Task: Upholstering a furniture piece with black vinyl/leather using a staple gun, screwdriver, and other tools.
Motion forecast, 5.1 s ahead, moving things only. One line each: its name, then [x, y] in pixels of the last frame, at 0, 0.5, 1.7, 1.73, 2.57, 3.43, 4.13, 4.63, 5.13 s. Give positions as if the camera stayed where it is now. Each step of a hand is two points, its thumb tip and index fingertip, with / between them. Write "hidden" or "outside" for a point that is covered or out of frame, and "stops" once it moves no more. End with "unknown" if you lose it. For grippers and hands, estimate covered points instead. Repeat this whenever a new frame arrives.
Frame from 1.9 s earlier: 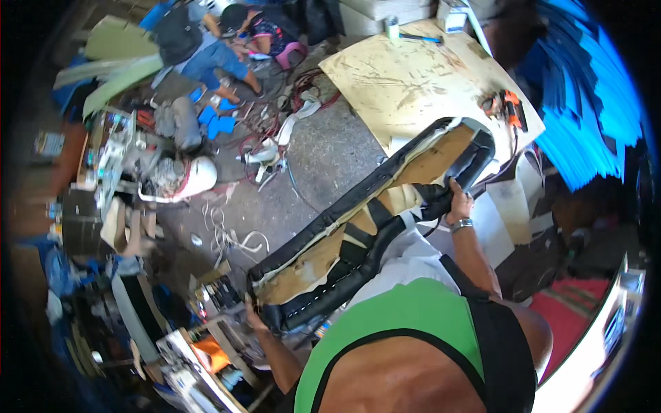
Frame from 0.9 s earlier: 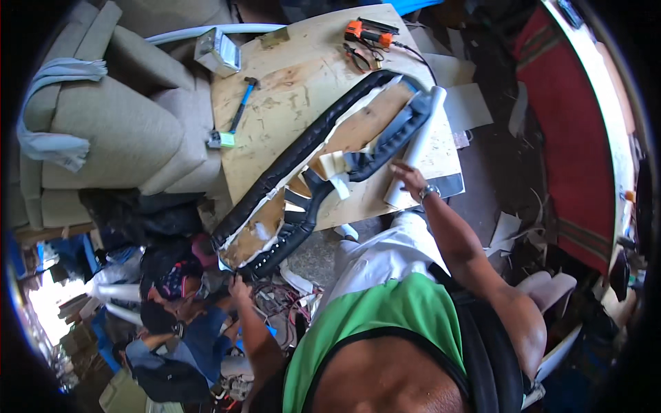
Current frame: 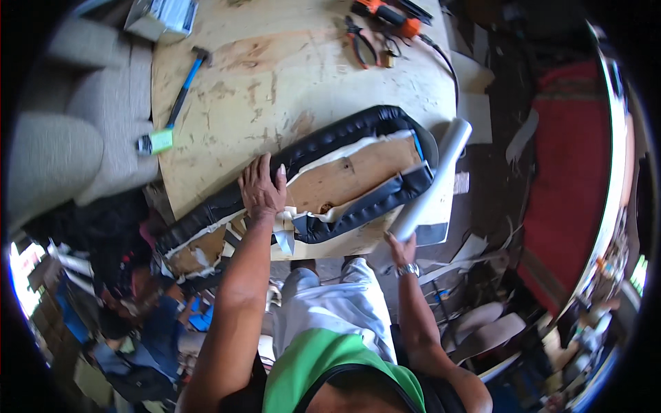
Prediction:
wooden panel with black vinyl padding: [294, 196] [289, 216] [298, 251] [297, 248] [296, 209] [296, 219] [297, 215] [296, 220] [308, 231]
white roll of sheet material: [434, 181] [401, 71] [327, 64] stops
orange pneumatic staple gun: [390, 14] [390, 14] [390, 14] [390, 14] [390, 14] [390, 14] [390, 14] [438, 66] [484, 137]
yellow-handled screwdriver: [389, 56] [389, 56] [389, 56] [389, 56] [389, 56] [382, 69] [385, 103] [385, 103] hidden
left hand: [280, 168]/[265, 153] [290, 183]/[274, 164] [294, 215]/[276, 201] [293, 215]/[274, 202] [295, 180]/[282, 165] [292, 184]/[279, 169] [292, 190]/[278, 175] [291, 190]/[279, 175] [295, 197]/[284, 184]
right hand: [388, 234]/[405, 227] [442, 173]/[457, 128] [390, 289]/[391, 279] [400, 286]/[400, 276] [423, 60]/[426, 65] [393, 81]/[402, 86] [397, 90]/[408, 94] [364, 85]/[362, 73] [479, 160]/[496, 151]

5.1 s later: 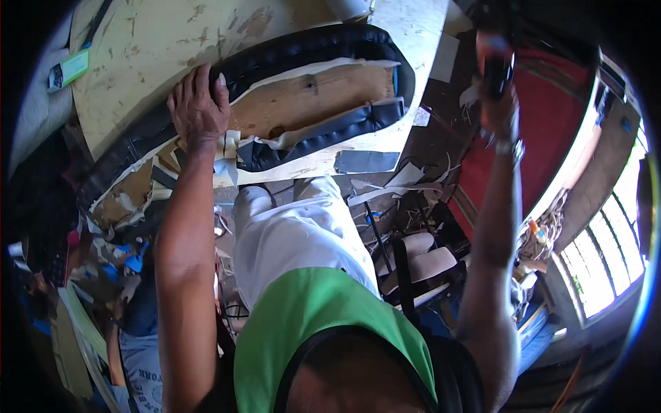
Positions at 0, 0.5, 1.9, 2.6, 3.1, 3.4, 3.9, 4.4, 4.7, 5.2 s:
wooden panel with black vinyl padding: [233, 124] [274, 141] [290, 132] [275, 130] [280, 132] [299, 142] [280, 131] [274, 131] [272, 135] [274, 137]
orange pneumatic staple gun: [496, 60] [423, 235] [387, 202] [388, 167] [386, 163] [384, 161] [387, 169] [377, 163] [377, 174] [372, 175]
left hand: [221, 78]/[208, 60] [267, 130]/[253, 108] [364, 128]/[363, 91] [357, 119]/[355, 84] [359, 120]/[358, 87] [366, 138]/[369, 95] [358, 122]/[366, 85] [354, 120]/[358, 83] [352, 122]/[355, 85] [355, 123]/[361, 89]
right hand: [472, 83]/[491, 82] [425, 230]/[433, 225] [375, 217]/[379, 209] [369, 180]/[377, 177] [365, 178]/[376, 168] [368, 176]/[375, 167] [369, 184]/[377, 172] [361, 177]/[368, 169] [359, 188]/[368, 177] [355, 191]/[362, 185]

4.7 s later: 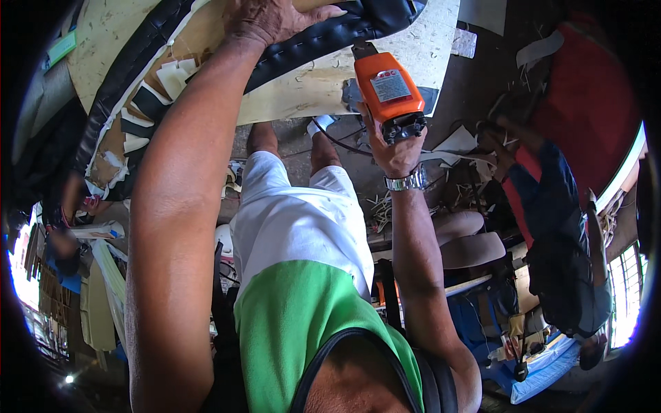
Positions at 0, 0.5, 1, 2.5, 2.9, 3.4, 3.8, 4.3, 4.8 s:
wooden panel with black vinyl padding: [201, 41] [202, 43] [197, 48] [189, 54] [177, 71] [161, 92] [163, 86] [159, 88] [161, 95]
orange pneumatic staple gun: [388, 91] [380, 92] [369, 90] [338, 93] [332, 176] [328, 161] [321, 115] [313, 108] [325, 126]
left hand: [332, 9]/outside [334, 9]/outside [340, 16]/outside [326, 11]/outside [313, 26]/outside [201, 33]/[169, 9] [202, 24]/outside [201, 28]/[178, 4] [195, 38]/[180, 7]
right hand: [361, 115]/[377, 100] [354, 120]/[367, 111] [347, 116]/[358, 104] [318, 124]/[330, 114] [310, 206]/[318, 195] [295, 184]/[309, 171] [290, 142]/[308, 123] [287, 139]/[303, 120] [296, 150]/[312, 131]

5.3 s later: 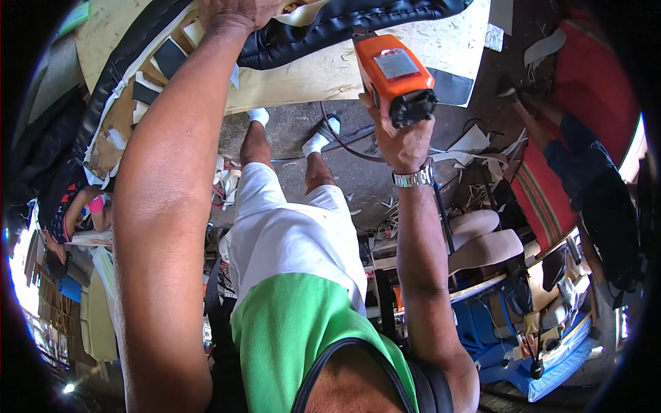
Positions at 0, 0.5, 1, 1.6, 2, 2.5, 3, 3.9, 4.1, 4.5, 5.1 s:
wooden panel with black vinyl padding: [213, 25] [208, 28] [213, 29] [208, 34] [218, 23] [224, 25] [209, 38] [188, 43] stops
orange pneumatic staple gun: [395, 73] [383, 80] [377, 89] [362, 89] [352, 98] [359, 172] [359, 154] [328, 86] [328, 77] [311, 87] [304, 91]
right hand: [360, 104]/[378, 86] [351, 112]/[369, 89] [343, 118]/[361, 98] [332, 120]/[347, 102] [331, 133]/[340, 123] [337, 186]/[346, 179] [327, 175]/[342, 165] [308, 117]/[330, 95] [309, 111]/[327, 89] [295, 116]/[312, 104] [287, 122]/[303, 99]

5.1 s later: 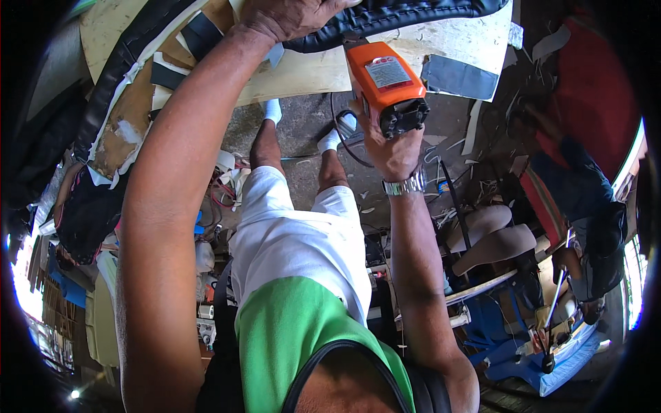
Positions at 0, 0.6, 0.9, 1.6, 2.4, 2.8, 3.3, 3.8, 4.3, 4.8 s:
wooden panel with black vinyl padding: [238, 17] [238, 21] [231, 22] [229, 28] [246, 14] outside outside outside outside outside
orange pneumatic staple gun: [385, 82] [378, 83] [374, 91] [362, 95] [354, 100] [462, 173] [470, 89] [465, 85] stops
left hand: outside outside outside outside outside [384, 7]/outside unknown
right hand: [350, 113]/[367, 91] [341, 115]/[358, 95] [338, 125]/[354, 107] [323, 131]/[337, 113] [329, 141]/[344, 128] [458, 225]/[482, 192] [494, 119]/[501, 86] unknown

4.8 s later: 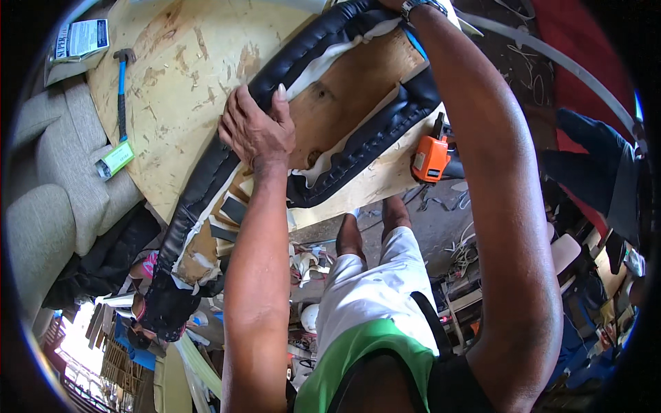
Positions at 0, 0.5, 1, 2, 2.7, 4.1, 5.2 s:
wooden panel with black vinyl padding: [281, 155] [287, 155] [303, 153] [294, 162] [297, 162] [288, 174] [289, 162]
yellow-handled screwdriver: [399, 44] [476, 206] [457, 158] [452, 155] [461, 164] [442, 177] [412, 159]
left hand: [279, 91]/[243, 84] [279, 99]/[244, 93] [292, 99]/[256, 93] [284, 99]/[246, 94] [290, 99]/[251, 94] [287, 104]/[247, 97] [286, 101]/[246, 99]
right hand: [380, 4]/[383, 3] [491, 209]/[468, 193] [458, 179]/[461, 159] [451, 174]/[448, 155] [459, 186]/[457, 156] [445, 193]/[443, 169] [408, 183]/[413, 161]

